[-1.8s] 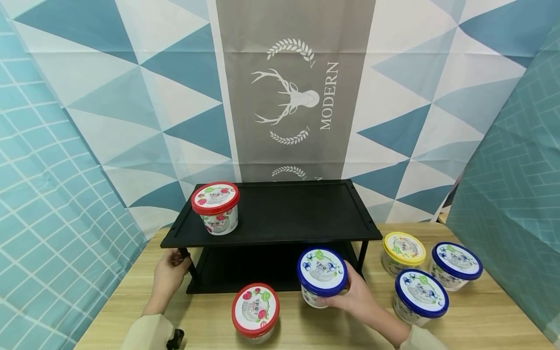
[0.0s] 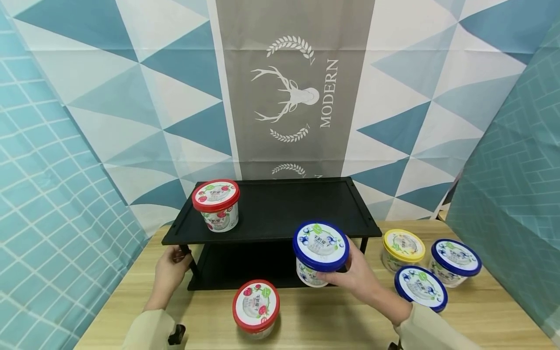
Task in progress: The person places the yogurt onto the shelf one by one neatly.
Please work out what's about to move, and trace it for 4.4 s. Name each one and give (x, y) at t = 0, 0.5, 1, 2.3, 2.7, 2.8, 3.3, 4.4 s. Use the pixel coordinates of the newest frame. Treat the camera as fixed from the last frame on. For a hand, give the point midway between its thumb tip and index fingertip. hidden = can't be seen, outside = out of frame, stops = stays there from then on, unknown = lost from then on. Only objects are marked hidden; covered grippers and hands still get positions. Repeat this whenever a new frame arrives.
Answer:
yogurt tub with blue lid: (320, 253) (321, 238) (321, 227) (315, 209) (315, 210) (315, 210) (312, 208) (304, 204)
right hand: (318, 252) (320, 239) (319, 229) (313, 210) (313, 211) (313, 211) (311, 208) (301, 204)

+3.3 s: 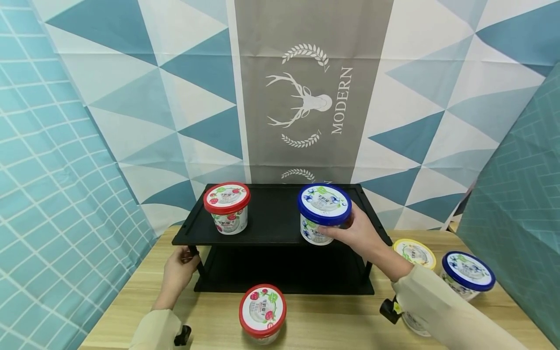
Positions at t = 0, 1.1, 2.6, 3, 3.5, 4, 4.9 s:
yogurt tub with blue lid: (323, 213) (314, 209) (297, 207) (294, 207) (289, 208) (283, 207) (280, 207)
right hand: (321, 213) (311, 209) (294, 207) (291, 207) (286, 207) (280, 207) (277, 207)

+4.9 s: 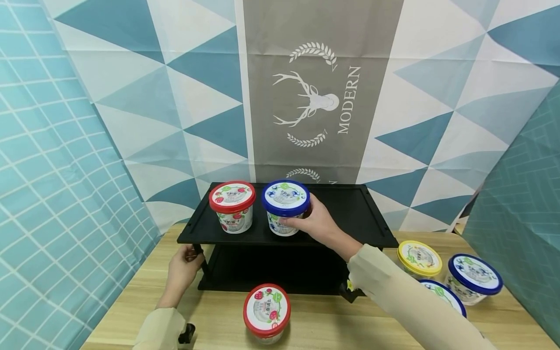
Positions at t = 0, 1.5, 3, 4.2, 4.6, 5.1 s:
right hand: (283, 206) (279, 206) (276, 207) (285, 208) (301, 208) (323, 218)

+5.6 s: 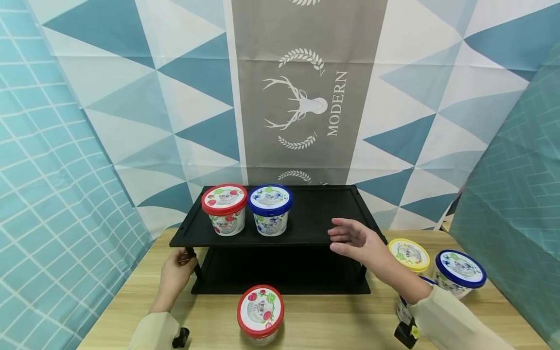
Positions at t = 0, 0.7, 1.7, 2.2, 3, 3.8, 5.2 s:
right hand: (328, 234) (328, 264) (308, 292) (294, 304) (279, 309) (270, 310) (260, 318)

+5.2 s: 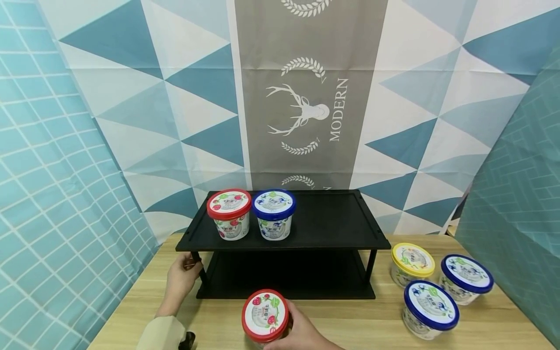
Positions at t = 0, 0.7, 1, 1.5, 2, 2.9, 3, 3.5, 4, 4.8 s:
yogurt tub with red lid: (265, 319) (266, 320) (270, 318) (283, 311) (297, 306) (311, 286) (312, 284) (318, 269) (325, 257) (330, 242)
right hand: (264, 322) (263, 322) (267, 319) (282, 311) (296, 306) (311, 286) (312, 283) (317, 268) (325, 258) (330, 244)

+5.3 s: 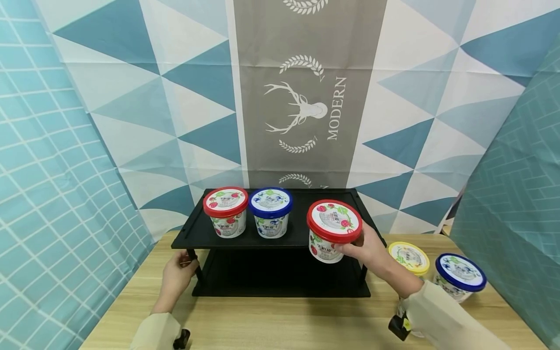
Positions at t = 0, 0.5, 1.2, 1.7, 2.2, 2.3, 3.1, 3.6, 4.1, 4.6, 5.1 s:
yogurt tub with red lid: (333, 230) (335, 223) (334, 216) (332, 213) (330, 211) (330, 211) (326, 210) (321, 211) (318, 211) stops
right hand: (333, 232) (335, 224) (335, 218) (333, 214) (331, 211) (331, 211) (326, 210) (323, 210) (320, 209) (316, 210) (315, 209)

